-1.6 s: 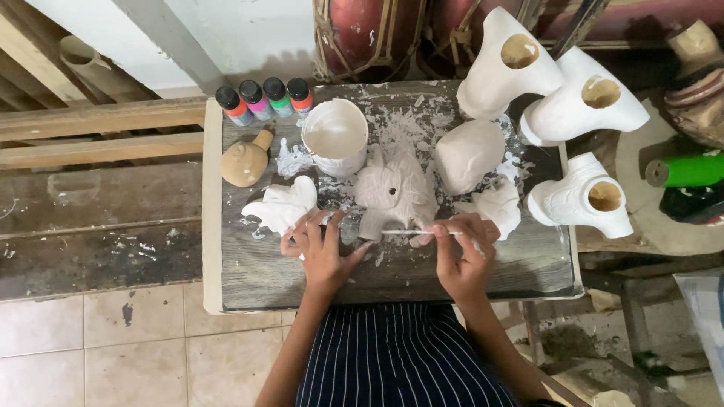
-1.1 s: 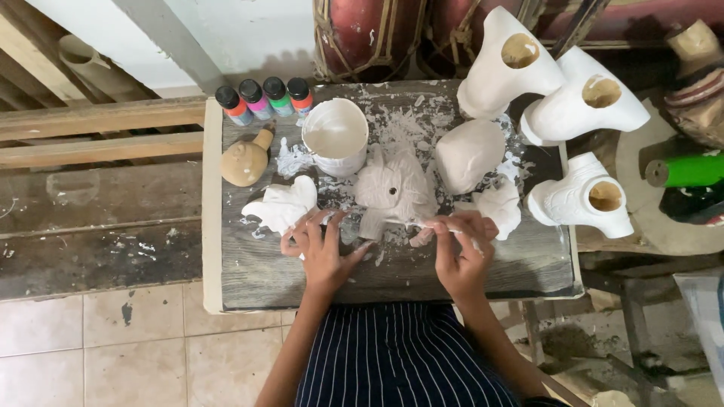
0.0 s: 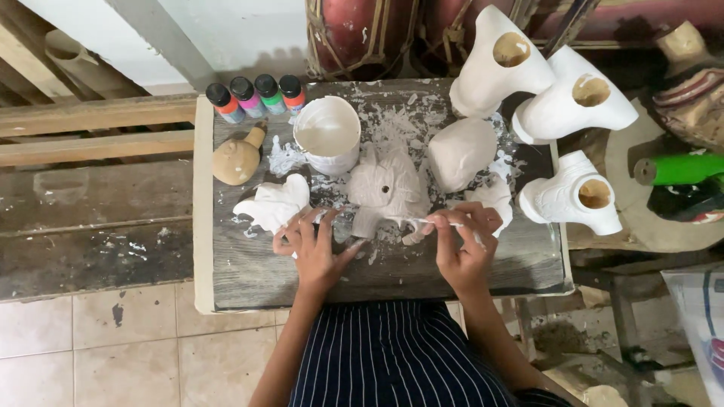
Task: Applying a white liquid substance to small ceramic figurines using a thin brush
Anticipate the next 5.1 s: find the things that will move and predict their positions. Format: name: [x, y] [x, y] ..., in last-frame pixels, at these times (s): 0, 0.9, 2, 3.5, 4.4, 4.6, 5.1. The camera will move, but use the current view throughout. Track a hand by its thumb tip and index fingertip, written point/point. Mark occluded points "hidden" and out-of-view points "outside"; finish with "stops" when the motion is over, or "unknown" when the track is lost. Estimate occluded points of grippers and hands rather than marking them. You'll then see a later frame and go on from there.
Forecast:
thin white paintbrush: [432, 222] [442, 195] [450, 194] [446, 200] [448, 205] [448, 212] [452, 223]
right hand: [437, 212]/[427, 221] [465, 192]/[448, 199] [480, 193]/[465, 196] [473, 191]/[458, 199] [472, 194]/[459, 203] [473, 198]/[459, 208] [475, 214]/[466, 227]

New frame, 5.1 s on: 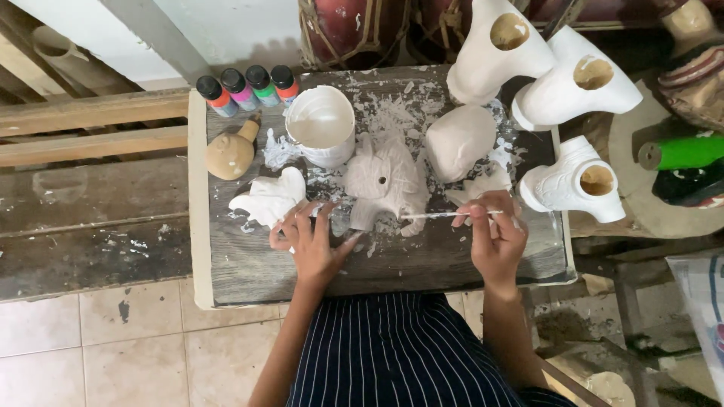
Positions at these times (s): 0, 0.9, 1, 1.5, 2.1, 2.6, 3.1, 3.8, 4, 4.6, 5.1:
thin white paintbrush: [451, 214] [462, 169] [437, 136] [329, 116] [466, 170] [456, 216] [454, 227] [444, 237] stops
right hand: [475, 204]/[465, 218] [495, 168]/[484, 164] [471, 134]/[464, 130] [325, 124]/[328, 120] [518, 160]/[497, 164] [485, 212]/[470, 219] [464, 221]/[453, 227] [447, 236]/[442, 240] stops

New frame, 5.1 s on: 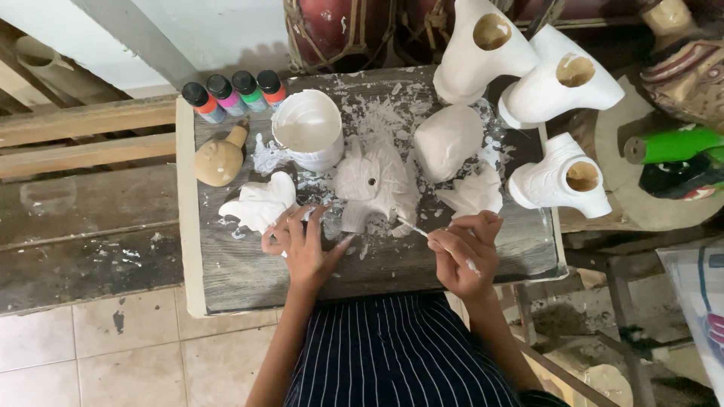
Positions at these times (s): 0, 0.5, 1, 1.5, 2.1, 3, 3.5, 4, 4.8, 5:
thin white paintbrush: [431, 237] [432, 236] [432, 234] [428, 237] [449, 235] [450, 232] [444, 244] [440, 248] [452, 233] [455, 219]
right hand: [432, 236]/[428, 241] [441, 242]/[433, 243] [440, 234]/[432, 240] [437, 236]/[429, 239] [472, 231]/[461, 238] [474, 223]/[463, 239] [456, 238]/[451, 250] [451, 247]/[449, 255] [479, 222]/[465, 235] [485, 211]/[468, 225]

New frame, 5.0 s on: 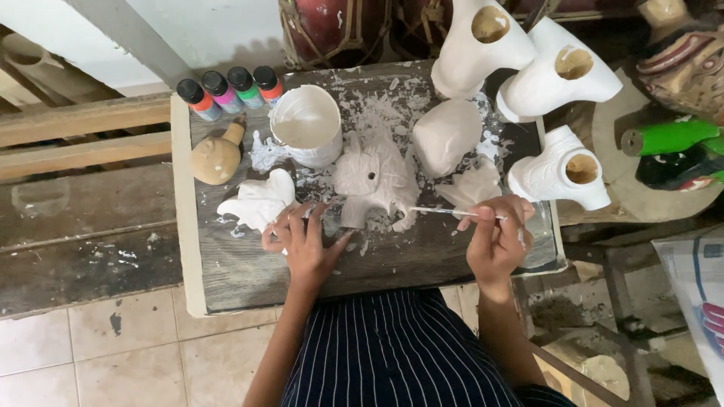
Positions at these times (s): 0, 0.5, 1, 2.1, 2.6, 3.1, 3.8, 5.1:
thin white paintbrush: [457, 213] [445, 190] [314, 103] [467, 197] [461, 198] [459, 202] [457, 201] [467, 203]
right hand: [487, 204]/[471, 218] [474, 189]/[460, 194] [315, 98]/[315, 90] [501, 187]/[485, 197] [497, 191]/[484, 201] [494, 197]/[483, 204] [491, 192]/[477, 200] [501, 196]/[485, 207]

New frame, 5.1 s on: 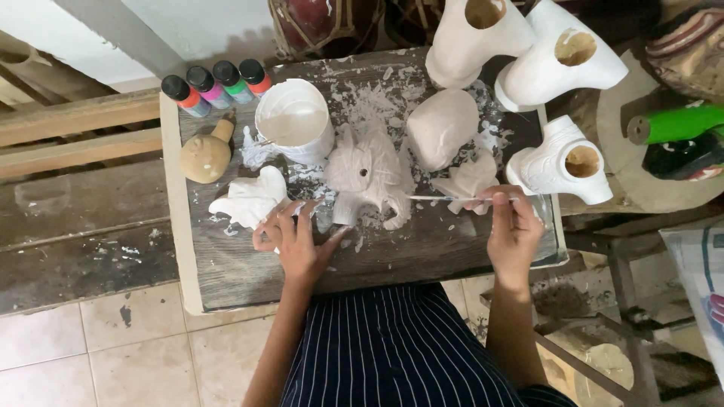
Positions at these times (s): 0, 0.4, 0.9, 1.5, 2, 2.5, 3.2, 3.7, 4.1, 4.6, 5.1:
thin white paintbrush: [460, 199] [459, 210] [462, 217] [449, 201] [450, 190] [445, 187] [437, 170] [432, 165] [427, 178] [421, 166] [417, 151]
right hand: [496, 191]/[480, 203] [504, 194]/[488, 208] [502, 207]/[495, 206] [492, 195]/[478, 202] [492, 179]/[476, 190] [484, 174]/[471, 189] [479, 163]/[461, 174] [463, 159]/[447, 167] [457, 158]/[444, 173] [451, 152]/[434, 166] [452, 147]/[438, 154]

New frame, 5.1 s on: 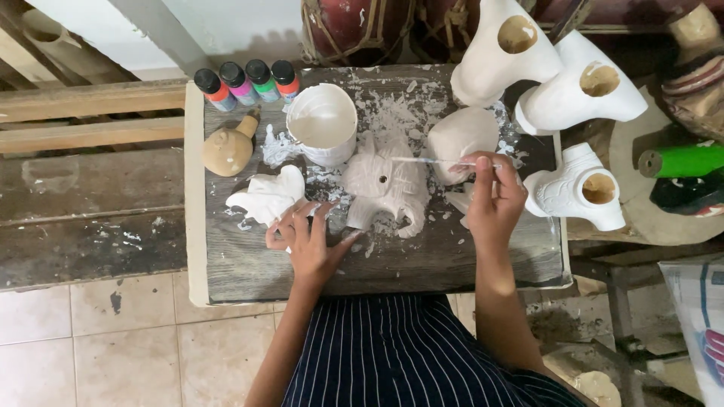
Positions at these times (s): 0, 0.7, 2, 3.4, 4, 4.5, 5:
thin white paintbrush: [446, 162] [452, 181] [445, 159] [455, 170] [469, 175] [472, 183] [468, 191]
right hand: [481, 160]/[465, 166] [485, 172]/[466, 183] [483, 151]/[465, 160] [496, 162]/[478, 173] [511, 167]/[491, 174] [513, 180]/[495, 189] [509, 185]/[492, 192]

